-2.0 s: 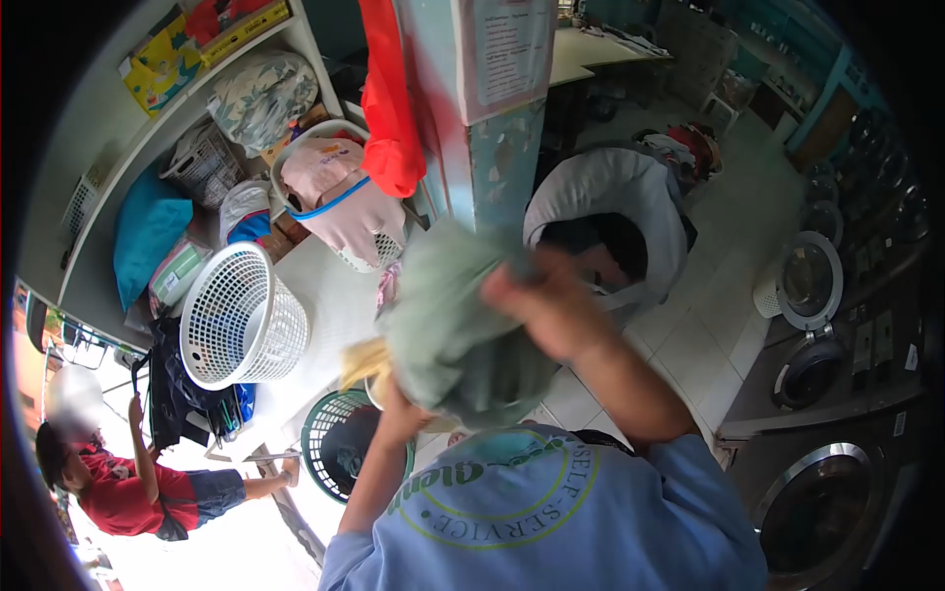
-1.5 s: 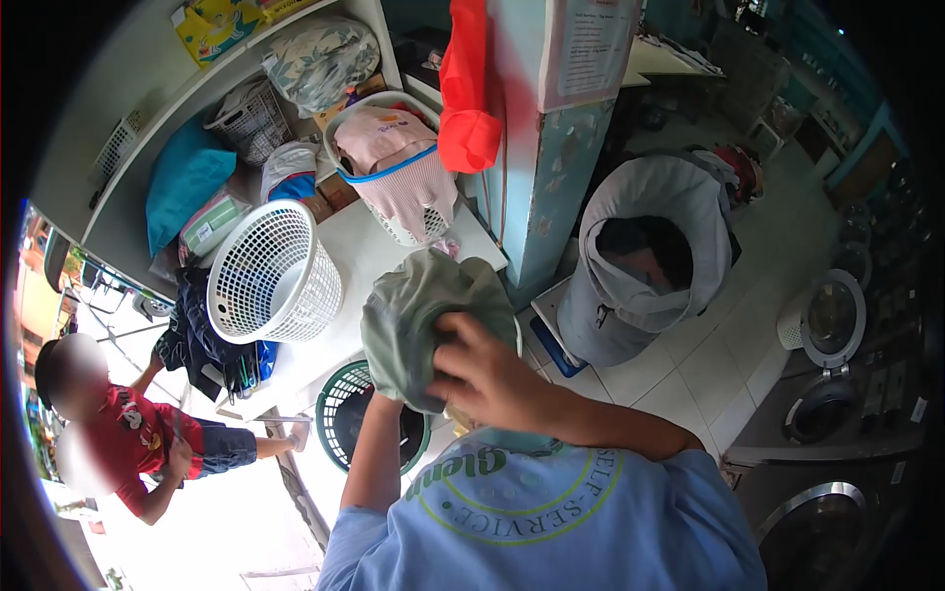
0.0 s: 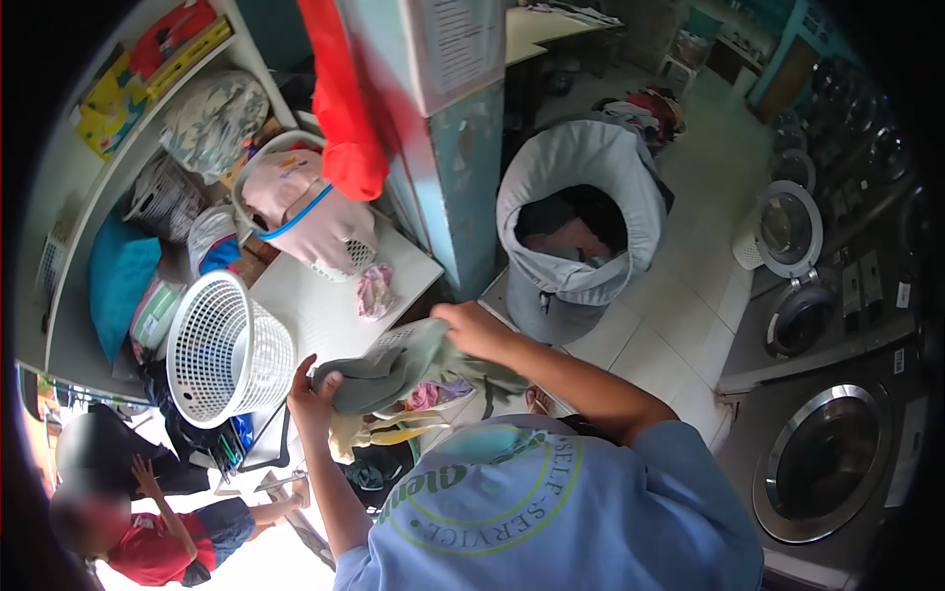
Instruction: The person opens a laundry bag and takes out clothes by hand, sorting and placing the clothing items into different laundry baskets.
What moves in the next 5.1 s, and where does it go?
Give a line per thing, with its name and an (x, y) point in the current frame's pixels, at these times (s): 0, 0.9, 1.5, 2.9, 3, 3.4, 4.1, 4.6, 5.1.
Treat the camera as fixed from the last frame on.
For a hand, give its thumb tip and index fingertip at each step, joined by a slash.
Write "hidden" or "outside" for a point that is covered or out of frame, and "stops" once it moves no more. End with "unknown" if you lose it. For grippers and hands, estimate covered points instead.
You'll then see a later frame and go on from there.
sage green garment: (406, 369) (432, 330) hidden hidden hidden hidden hidden hidden hidden
dusty pink garment: (569, 242) (546, 243) (398, 322) (457, 345) stops
light blue denim shorts: hidden hidden hidden (583, 189) (576, 182) (503, 217) (401, 361) (409, 362) (409, 362)
black garment: hidden hidden hidden hidden hidden hidden (552, 233) (557, 246) (540, 212)
left hand: (339, 372)/(318, 359) (411, 362)/(397, 330) (398, 292)/(387, 264) (511, 304)/(502, 272) (541, 281)/(503, 227) (439, 240)/(450, 233) (398, 350)/(388, 350) (439, 365)/(429, 355) (520, 310)/(489, 243)
right hand: (447, 334)/(434, 324) (565, 232)/(567, 223) (557, 162)/(540, 158) (655, 130)/(637, 121) (650, 125)/(631, 116) (584, 137)/(560, 132) (580, 214)/(589, 202) (596, 219)/(598, 206) (617, 204)/(583, 176)

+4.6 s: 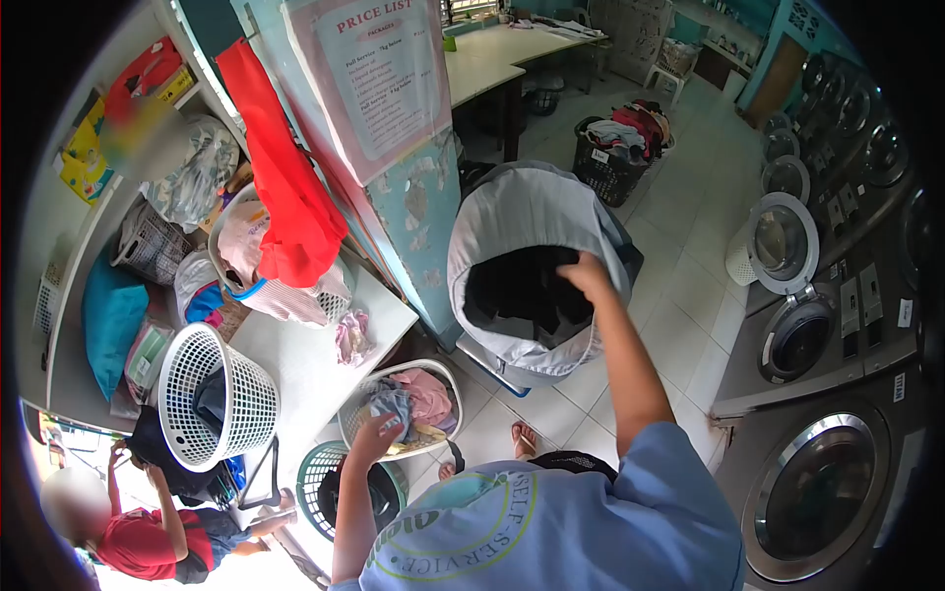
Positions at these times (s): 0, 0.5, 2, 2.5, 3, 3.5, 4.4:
gray laundry bag: (539, 273) (539, 273) (539, 273) (539, 273) (539, 273) (551, 258) (543, 311)
black garment: (529, 293) (491, 278) (362, 485) (362, 485) (362, 485) (362, 485) hidden
long black pants: hidden hidden (536, 286) (519, 300) (492, 305) (348, 350) (291, 518)
left hand: (401, 429)/(393, 417) (433, 427)/(412, 345) (337, 468)/(334, 463) (414, 413)/(409, 403) (515, 321)/(505, 294) (247, 413)/(226, 392) (233, 560)/(224, 558)
right hand: (559, 274)/(563, 257) (538, 313)/(502, 277) (542, 286)/(549, 279) (520, 274)/(522, 270) (553, 313)/(551, 313) (549, 284)/(551, 277) (480, 336)/(486, 307)

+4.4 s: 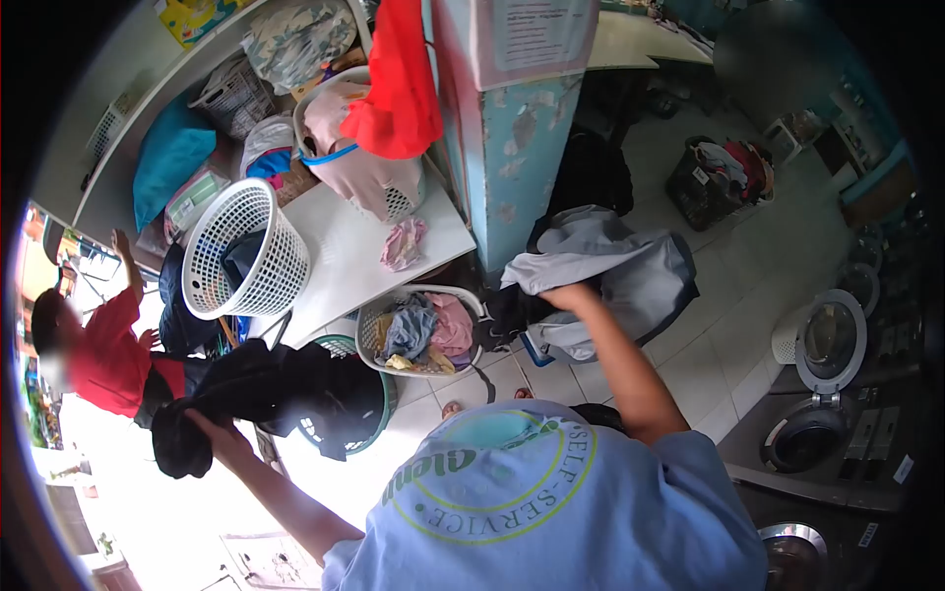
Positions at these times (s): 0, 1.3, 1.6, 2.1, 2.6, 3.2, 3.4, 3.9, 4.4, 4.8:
gray laundry bag: (608, 281) (591, 282) (593, 287) (603, 266) (643, 249) (636, 259) (643, 259) (650, 252) (633, 263) (617, 277)
long black pants: (273, 392) (331, 393) (353, 393) stops
black garment with gray lining: hidden hidden hidden (599, 292) (632, 283) (629, 293) (641, 283) (614, 259) (433, 300) (234, 391)
left hand: (196, 410)/(189, 406) (299, 397)/(295, 388) (331, 370)/(324, 356) (571, 331)/(577, 317) (631, 291)/(624, 262) (640, 296)/(637, 279) (634, 288)/(632, 271) (564, 261)/(569, 237) (299, 325)/(276, 306) (150, 398)/(142, 378)
right hand: (538, 280)/(553, 257) (572, 312)/(579, 288) (598, 324)/(600, 325) (653, 275)/(662, 255) (706, 260)/(705, 215) (697, 272)/(696, 224) (703, 262)/(703, 215) (689, 246)/(690, 198) (686, 238)/(682, 195) (681, 232)/(678, 189)

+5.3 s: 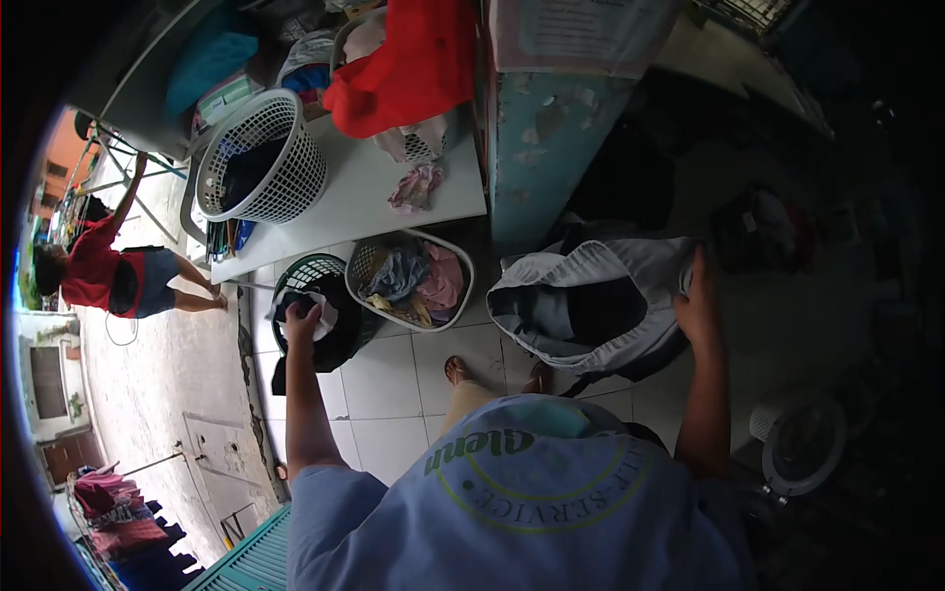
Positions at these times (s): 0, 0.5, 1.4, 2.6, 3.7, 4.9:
gray laundry bag: (594, 307) (605, 303) (615, 311) (610, 322) (604, 314) (628, 311)
black garment with gray lining: (313, 322) (330, 335) (330, 335) (330, 335) (330, 335) hidden
maroon printed garment: hidden hidden (591, 310) (555, 318) (195, 322) (383, 349)
small gray and black garment: hidden hidden hidden hidden (599, 315) (554, 331)
left hand: (320, 307)/(304, 304) (608, 332)/(607, 326) (546, 312)/(551, 294) (606, 328)/(581, 312) (123, 355)/(123, 330) (454, 325)/(463, 313)
right hand: (683, 292)/(701, 243) (683, 310)/(706, 261) (684, 311)/(703, 264) (661, 316)/(676, 268) (676, 296)/(695, 250) (685, 321)/(703, 268)

